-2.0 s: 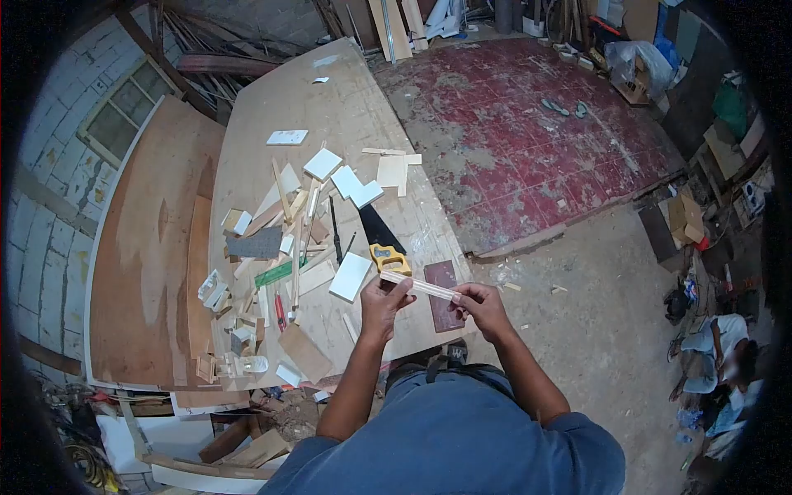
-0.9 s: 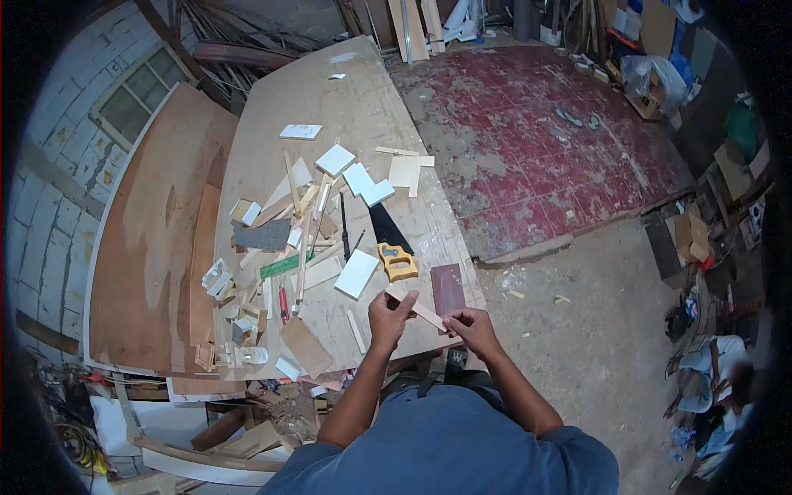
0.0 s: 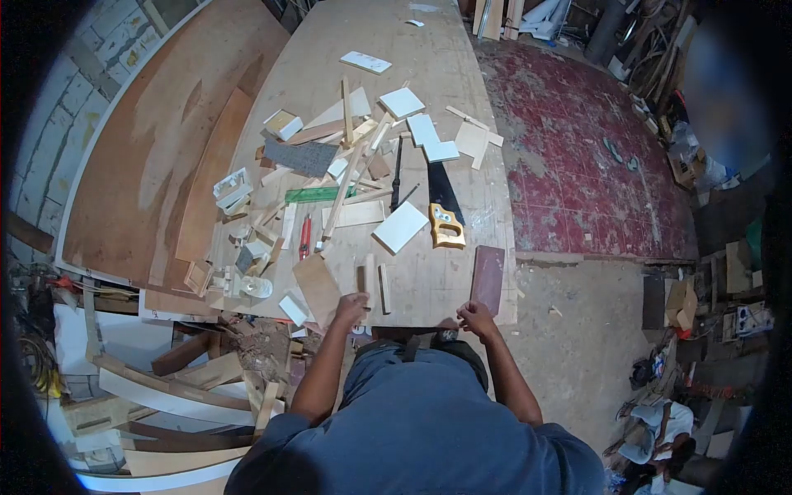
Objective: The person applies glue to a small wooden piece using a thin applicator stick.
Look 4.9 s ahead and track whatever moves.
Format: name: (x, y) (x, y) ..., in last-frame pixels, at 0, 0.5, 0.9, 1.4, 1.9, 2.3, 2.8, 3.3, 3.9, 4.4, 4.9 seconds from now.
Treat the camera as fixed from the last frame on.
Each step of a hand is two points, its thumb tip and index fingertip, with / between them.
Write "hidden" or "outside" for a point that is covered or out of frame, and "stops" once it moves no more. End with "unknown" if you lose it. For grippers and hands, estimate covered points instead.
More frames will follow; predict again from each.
small wooden strip: (369, 281) (369, 281) (381, 285) (422, 284) (473, 302) (404, 287) (393, 290) (399, 280) stops
small wooden strip: (385, 288) (385, 288) (388, 284) (429, 283) (481, 303) (416, 284) (410, 281) (448, 268) stops
white rectangular block: (400, 228) (400, 228) (400, 228) (401, 226) (412, 266) (401, 291) stops
left hand: (368, 295)/(368, 300) (377, 285)/(362, 279) (381, 298)/(377, 292) (403, 258)/(393, 237) (392, 282)/(397, 251) (379, 305)/(377, 270) (382, 293)/(382, 285) (378, 287)/(377, 274) (379, 278)/(379, 282) (382, 283)/(381, 272) (379, 284)/(379, 272)
right hand: (458, 310)/(460, 312) (402, 307)/(407, 299) (380, 306)/(395, 294) (420, 302)/(436, 295) (476, 315)/(470, 318) (419, 297)/(421, 292) (410, 294)/(411, 291) (447, 279)/(454, 269) (424, 283)/(425, 270) (427, 278)/(428, 268) (423, 279)/(431, 273)

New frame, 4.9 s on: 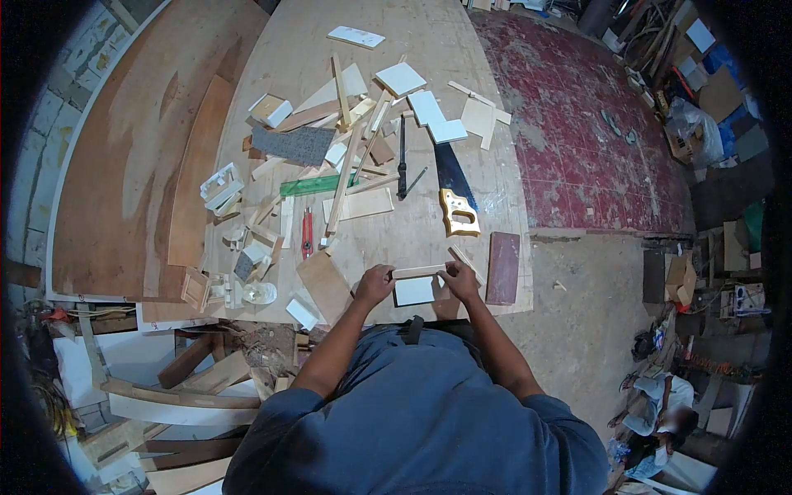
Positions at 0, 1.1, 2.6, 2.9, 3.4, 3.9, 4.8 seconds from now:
small wooden strip: (418, 271) (418, 273) (432, 273) (402, 325) (353, 405) (309, 398) (257, 390)
left hand: (395, 281)/(393, 268) (398, 281)/(394, 273) (420, 273)/(419, 274) (390, 280)/(386, 271) (350, 407)/(354, 400) (308, 404)/(306, 398) (255, 394)/(257, 390)
right hand: (440, 272)/(447, 265) (444, 268)/(448, 269) (442, 268)/(446, 269) (461, 273)/(461, 269) (458, 280)/(462, 288) (352, 310)/(354, 305) (242, 294)/(246, 290)

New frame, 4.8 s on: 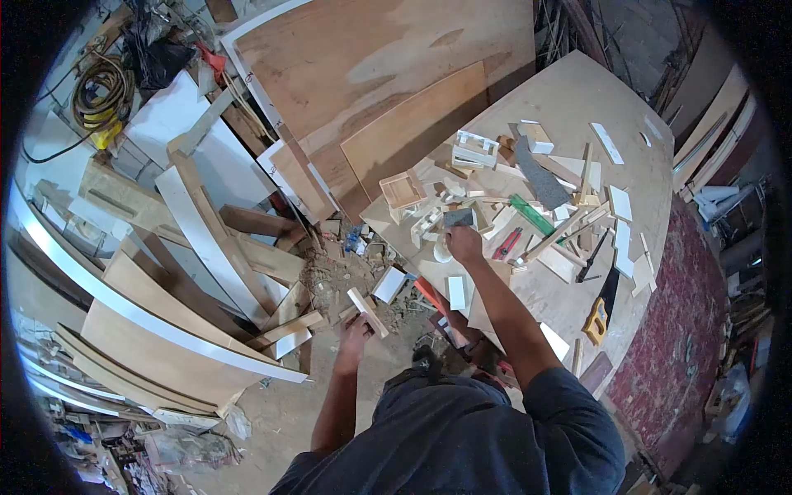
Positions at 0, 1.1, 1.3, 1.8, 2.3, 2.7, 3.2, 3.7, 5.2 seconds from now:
small wooden strip: (368, 313) (390, 305) (406, 304) (522, 323) (571, 359) (583, 362) (593, 364) (591, 363) (601, 353)
thin glue applicator stick: hidden (469, 233) (499, 260) (561, 323) (606, 333) (616, 343) (626, 349) (623, 351) (605, 362)
left hand: (364, 315)/(365, 313) (382, 304)/(388, 302) (400, 303)/(408, 303) (519, 322)/(524, 317) (571, 354)/(573, 346) (584, 359)/(584, 350) (595, 362)/(595, 353) (593, 361)/(593, 351) (600, 354)/(601, 342)
right hand: (448, 236)/(451, 236) (488, 233)/(489, 231) (523, 265)/(518, 263) (583, 333)/(580, 327) (623, 347)/(622, 340) (626, 358)/(631, 352) (633, 364)/(637, 358) (632, 363)/(633, 357) (618, 372)/(614, 369)

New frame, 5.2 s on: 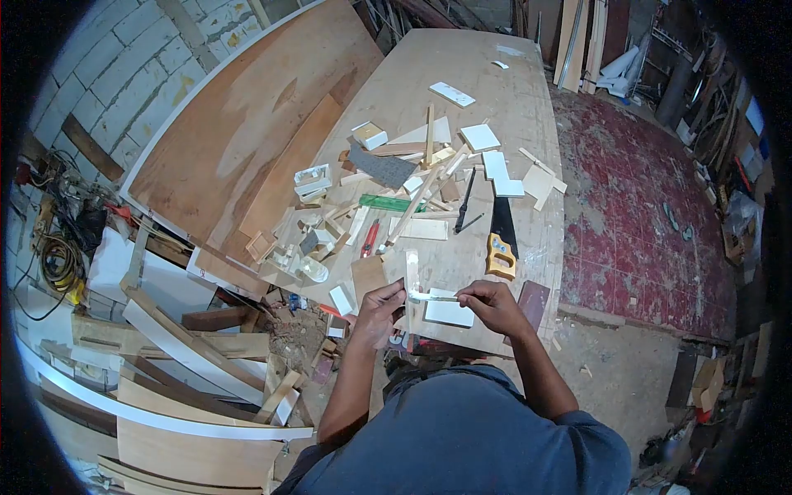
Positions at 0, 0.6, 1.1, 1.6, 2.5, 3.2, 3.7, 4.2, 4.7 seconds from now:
small wooden strip: (413, 291) (412, 288) (415, 290) (420, 288) (413, 278) (293, 349) (251, 348) (272, 309) (354, 336)
thin glue applicator stick: (434, 297) (436, 299) (438, 309) (441, 317) (435, 326) (353, 284) hidden hidden hidden
left hand: (405, 292)/(412, 280) (404, 292)/(412, 278) (406, 293)/(414, 279) (413, 294)/(420, 279) (404, 279)/(412, 266) (287, 353)/(292, 349) (245, 351)/(251, 347) (265, 309)/(272, 307) (345, 335)/(352, 333)
right hand: (463, 300)/(459, 298) (459, 304)/(460, 300) (460, 311)/(461, 309) (465, 316)/(464, 316) (460, 316)/(460, 324) (368, 288)/(370, 286) (306, 260)/(309, 259) (384, 345)/(390, 348) (448, 413)/(453, 417)

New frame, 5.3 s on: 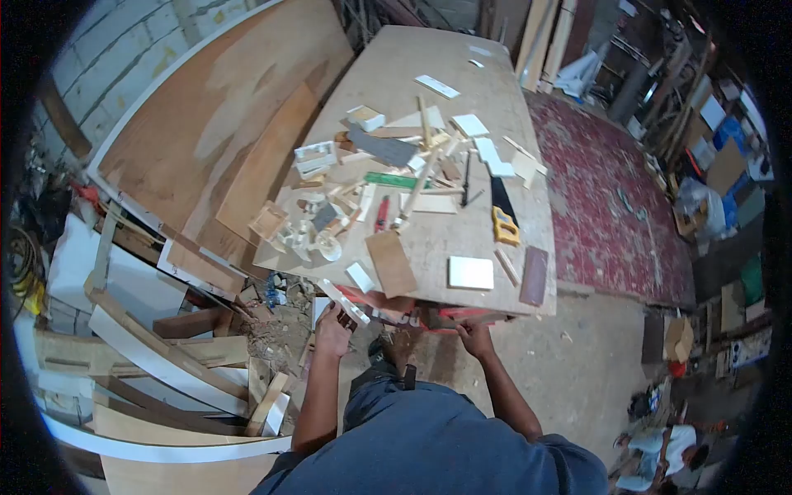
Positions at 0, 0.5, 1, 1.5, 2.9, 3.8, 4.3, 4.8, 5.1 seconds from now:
small wooden strip: (344, 302) (288, 301) (310, 314) (339, 320) (349, 326) (362, 260) (369, 252) (389, 261) (426, 259)
gray sandpaper sheet: (382, 147) (382, 147) (382, 147) (386, 147) (395, 160) stops
small flat spreader blade: hidden hidden hidden hidden hidden (427, 186) (412, 230) (410, 240) (446, 225)
left hand: (335, 303)/(340, 299) (282, 304)/(289, 301) (305, 318)/(307, 315) (342, 324)/(338, 324) (352, 330)/(348, 330) (350, 258)/(355, 252) (359, 250)/(372, 247) (378, 252)/(392, 253) (416, 253)/(427, 249)
right hand: (457, 327)/(461, 328) (412, 252)/(414, 251) (411, 176)/(410, 179) (404, 158)/(402, 164) (416, 164)/(417, 167) (432, 187)/(429, 181) (418, 235)/(416, 234) (422, 251)/(422, 245) (459, 238)/(459, 228)

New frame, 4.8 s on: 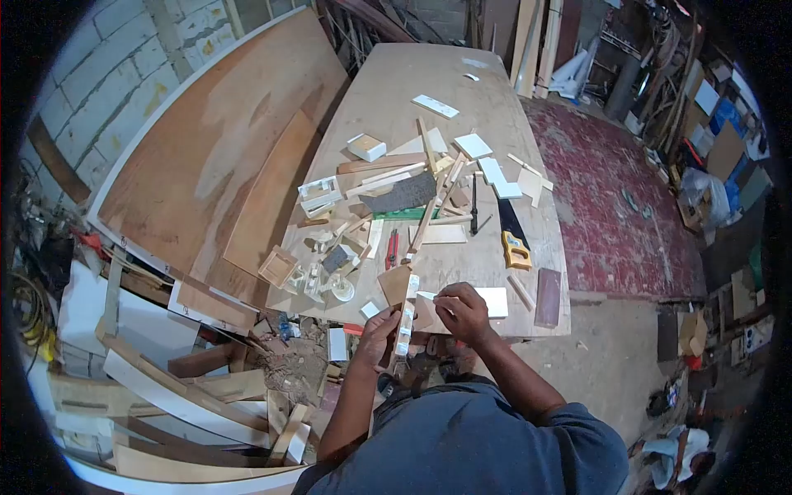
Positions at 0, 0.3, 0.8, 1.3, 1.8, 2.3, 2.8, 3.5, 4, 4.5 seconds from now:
small wooden strip: (407, 316) (444, 314) (487, 308) (507, 301) (518, 292) (517, 287) (517, 285) (537, 256) (539, 251) (572, 220)
small flat spreader blade: (427, 296) (463, 279) (503, 272) (529, 260) (536, 264) (534, 275) (534, 278) (549, 287) (556, 299) (593, 293)
left hand: (396, 309)/(410, 307) (435, 310)/(445, 302) (481, 306)/(486, 297) (503, 293)/(506, 289) (514, 284)/(517, 281) (512, 281)/(517, 279) (512, 281)/(518, 278) (536, 270)/(528, 249) (539, 263)/(529, 241) (573, 243)/(561, 212)
right hand: (439, 305)/(440, 301) (476, 290)/(476, 282) (513, 285)/(515, 276) (539, 269)/(542, 264) (544, 274)/(546, 268) (543, 284)/(544, 277) (545, 281)/(548, 275) (559, 297)/(561, 284) (565, 307)/(568, 298) (599, 299)/(609, 289)

